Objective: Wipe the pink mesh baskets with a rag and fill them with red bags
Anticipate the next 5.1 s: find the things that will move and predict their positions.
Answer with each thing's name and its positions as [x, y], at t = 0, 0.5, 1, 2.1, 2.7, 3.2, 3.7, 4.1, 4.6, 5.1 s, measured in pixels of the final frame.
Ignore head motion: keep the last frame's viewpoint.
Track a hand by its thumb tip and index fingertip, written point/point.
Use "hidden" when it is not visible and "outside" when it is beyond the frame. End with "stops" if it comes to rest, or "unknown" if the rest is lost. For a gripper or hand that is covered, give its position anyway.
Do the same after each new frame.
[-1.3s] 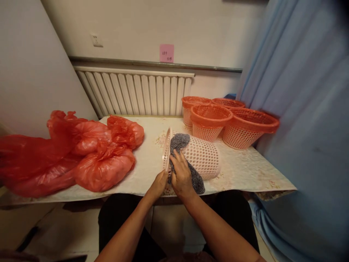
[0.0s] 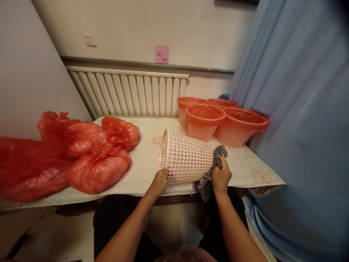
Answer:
gray rag: [211, 172] [196, 159] [182, 162] [195, 156] [182, 164] [183, 163] [210, 169] [205, 160] [185, 158] [181, 155]
left hand: [166, 167]/[176, 173] [166, 163]/[176, 168] [166, 166]/[173, 168] [168, 167]/[177, 171] [167, 158]/[177, 166] [167, 167]/[175, 171] [168, 165]/[178, 170] [168, 162]/[178, 168] [167, 155]/[176, 157] [164, 165]/[174, 167]
right hand: [218, 167]/[219, 155] [183, 155]/[176, 141] [174, 176]/[167, 163] [185, 155]/[179, 141] [175, 185]/[168, 171] [176, 180]/[170, 166] [217, 166]/[216, 153] [195, 154]/[190, 140] [174, 165]/[167, 152] [173, 161]/[167, 148]

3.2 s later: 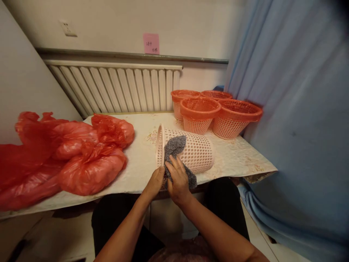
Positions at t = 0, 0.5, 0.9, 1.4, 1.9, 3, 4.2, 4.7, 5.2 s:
pale pink mesh basket: [184, 151] [182, 151] [181, 150] [184, 148] [179, 147] [171, 140] stops
gray rag: [178, 158] [206, 162] [200, 154] [180, 153] [177, 151] [186, 144] hidden [182, 134] [164, 140]
left hand: [163, 163]/[171, 167] [164, 161]/[174, 165] [163, 159]/[174, 164] [162, 151]/[172, 153] [160, 162]/[171, 163] [157, 161]/[163, 165] [156, 162]/[163, 165] [156, 162]/[163, 165] [155, 160]/[163, 162]
right hand: [172, 176]/[165, 162] [213, 159]/[212, 146] [191, 148]/[185, 135] [170, 161]/[162, 148] [168, 157]/[161, 144] [190, 147]/[187, 134] unknown

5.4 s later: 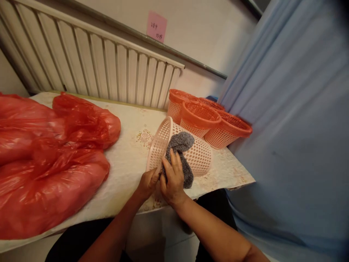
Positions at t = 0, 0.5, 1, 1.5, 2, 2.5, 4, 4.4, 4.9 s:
gray rag: [179, 156] [181, 147] [203, 167] [188, 145] [177, 150] [178, 149] [188, 153] [176, 149] [174, 153]
left hand: [159, 172]/[163, 175] [161, 171]/[162, 175] [161, 173]/[162, 177] [158, 173]/[162, 175] [156, 172]/[159, 175] [156, 175]/[159, 178] [157, 176]/[159, 181] [155, 174]/[159, 175] [154, 172]/[158, 173]
right hand: [167, 172]/[164, 155] [180, 160]/[176, 145] [213, 158]/[213, 147] [186, 144]/[180, 130] [178, 146]/[172, 129] [175, 145]/[168, 129] [188, 151]/[182, 135] [179, 145]/[173, 129] [169, 161]/[165, 142]

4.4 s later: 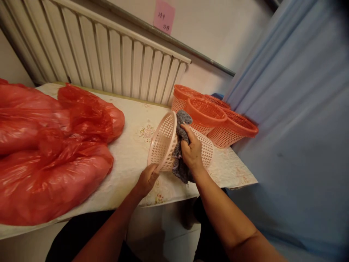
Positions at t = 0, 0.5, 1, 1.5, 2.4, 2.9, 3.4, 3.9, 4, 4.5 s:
gray rag: [182, 146] [179, 149] [192, 154] [204, 163] [180, 143] [179, 149] [177, 146] [205, 163] [203, 162] [178, 146]
right hand: [185, 142]/[180, 126] [174, 157]/[171, 138] [196, 160]/[193, 144] [211, 157]/[210, 143] [178, 138]/[180, 120] [172, 165]/[170, 146] [182, 162]/[175, 151] [215, 160]/[215, 150] [212, 156]/[212, 145] [180, 149]/[176, 132]

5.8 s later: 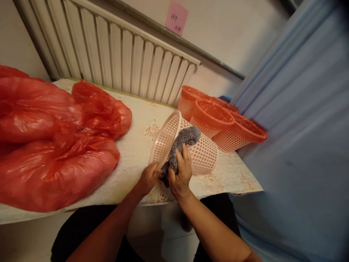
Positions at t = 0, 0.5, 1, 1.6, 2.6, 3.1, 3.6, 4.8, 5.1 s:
gray rag: [179, 150] [194, 154] [207, 160] [187, 143] [181, 148] [207, 168] [187, 148] [181, 145] [182, 144]
right hand: [174, 164]/[177, 148] [201, 160]/[195, 148] [215, 154]/[212, 143] [188, 144]/[182, 126] [187, 157]/[179, 148] [218, 164]/[219, 152] [189, 149]/[182, 136] [184, 147]/[179, 130] [187, 140]/[181, 124]

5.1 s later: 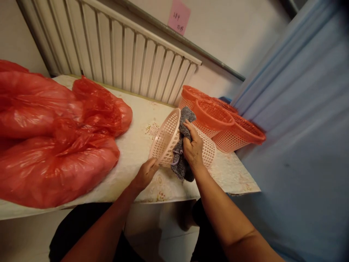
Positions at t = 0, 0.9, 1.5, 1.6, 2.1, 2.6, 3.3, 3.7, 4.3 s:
gray rag: [183, 143] [197, 155] [187, 148] [185, 146] [207, 167] [200, 153] [182, 143] [181, 147] [202, 157]
right hand: [188, 140]/[183, 124] [203, 159]/[199, 145] [189, 157]/[185, 141] [181, 153]/[177, 136] [216, 163]/[215, 150] [205, 147]/[202, 133] [187, 139]/[181, 123] [183, 148]/[178, 128] [208, 160]/[205, 145]

